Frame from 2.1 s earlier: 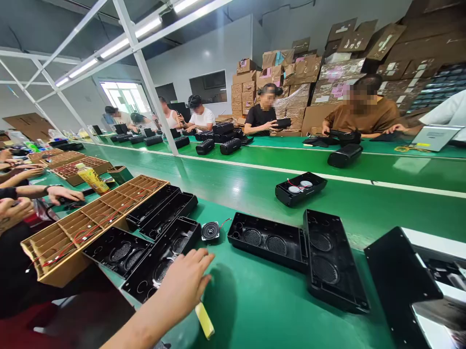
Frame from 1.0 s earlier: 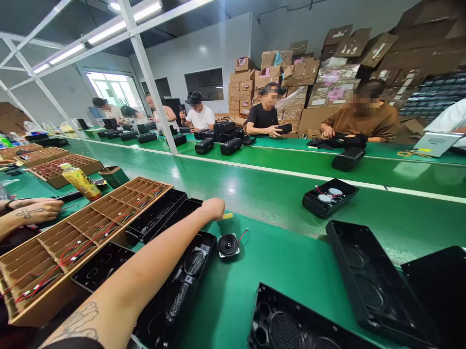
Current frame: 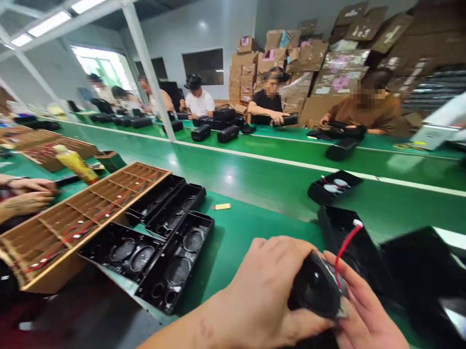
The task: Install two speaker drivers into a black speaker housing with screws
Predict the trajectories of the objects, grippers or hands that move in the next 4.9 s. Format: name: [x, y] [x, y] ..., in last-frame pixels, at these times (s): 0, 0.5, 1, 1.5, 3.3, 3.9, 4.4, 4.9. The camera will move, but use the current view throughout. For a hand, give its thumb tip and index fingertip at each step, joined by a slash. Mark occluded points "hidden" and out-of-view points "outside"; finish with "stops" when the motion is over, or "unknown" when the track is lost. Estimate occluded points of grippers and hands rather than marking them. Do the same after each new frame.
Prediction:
black speaker housing: [279, 305] [300, 330] [301, 330] [300, 327] hidden hidden hidden [299, 332]
round speaker driver with red wire: [319, 286] [331, 341] [322, 341] [319, 336] hidden hidden hidden outside
round speaker driver with red wire: hidden hidden hidden hidden hidden [99, 215] [184, 256] [302, 302]
left hand: [347, 338]/[327, 268] outside/[282, 261] outside/[277, 260] outside/[279, 260] [85, 227]/[81, 225] [89, 206]/[82, 205] [154, 227]/[156, 241] [293, 338]/[296, 278]
right hand: [337, 296]/[326, 260] outside/[327, 319] outside/[318, 319] [327, 344]/[315, 318] unknown

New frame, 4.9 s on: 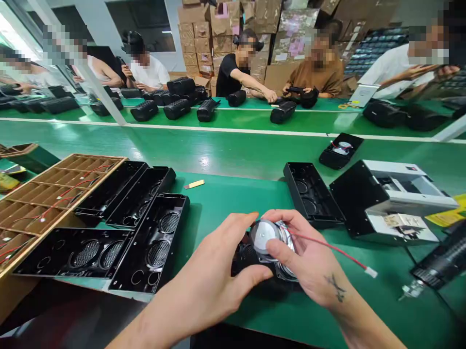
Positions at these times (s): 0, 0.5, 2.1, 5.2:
black speaker housing: [268, 262] [272, 262] [279, 261] [288, 254]
round speaker driver with red wire: [287, 272] hidden [292, 259] [343, 255]
round speaker driver with red wire: [269, 239] [222, 236] [263, 255] [319, 246]
black electric screwdriver: [441, 262] [441, 262] [441, 262] outside
left hand: [264, 269]/[263, 222] [215, 245]/[215, 226] [256, 266]/[264, 254] [285, 270]/[308, 254]
right hand: [265, 240]/[266, 224] [271, 246]/[268, 255] [296, 262]/[292, 261] outside

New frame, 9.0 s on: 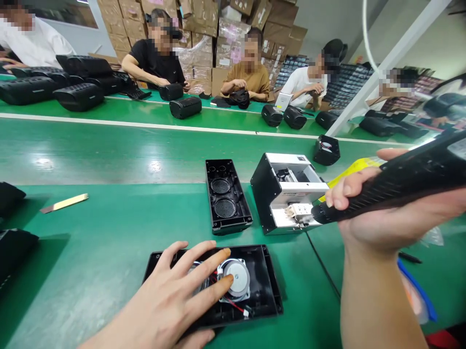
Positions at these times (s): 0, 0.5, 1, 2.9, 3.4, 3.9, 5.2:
black electric screwdriver: [400, 177] hidden hidden hidden [392, 203] hidden [233, 183]
left hand: [201, 310]/[233, 282] [221, 346]/[228, 285] [209, 330]/[228, 283] [190, 322]/[203, 261] [190, 304]/[194, 272] [180, 329]/[194, 292] [181, 313]/[193, 288]

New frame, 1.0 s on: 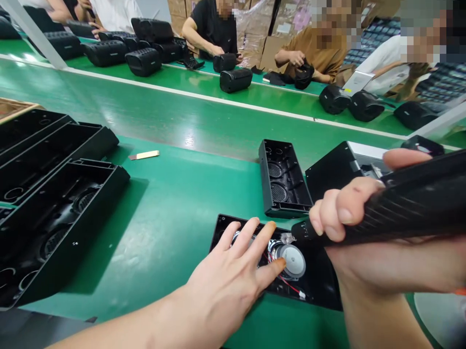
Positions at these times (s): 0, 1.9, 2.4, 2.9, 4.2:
black speaker housing: [275, 262] [267, 256] [273, 258] [272, 257] [266, 254]
black electric screwdriver: hidden hidden outside hidden [376, 156]
left hand: [262, 289]/[285, 259] [241, 276]/[264, 231] [254, 263]/[255, 239] [239, 279]/[253, 254] [240, 267]/[250, 251]

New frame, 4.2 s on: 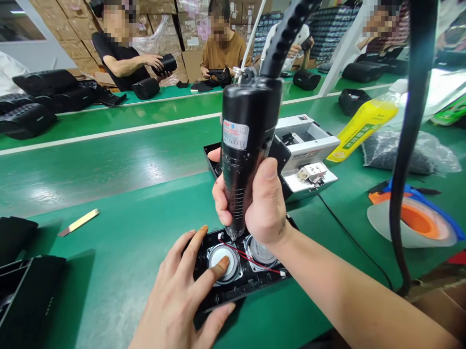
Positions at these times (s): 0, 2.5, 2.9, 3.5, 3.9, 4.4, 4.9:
black speaker housing: [242, 260] [254, 254] [247, 259] [246, 261] [246, 261] [248, 258] [256, 256]
black electric screwdriver: [244, 145] hidden [189, 181] [201, 169] [194, 168] [195, 175] [191, 182]
left hand: [221, 291]/[226, 267] [217, 295]/[231, 262] [226, 307]/[232, 264] [229, 310]/[233, 264] [229, 308]/[233, 263] [227, 303]/[232, 260] [221, 299]/[232, 262]

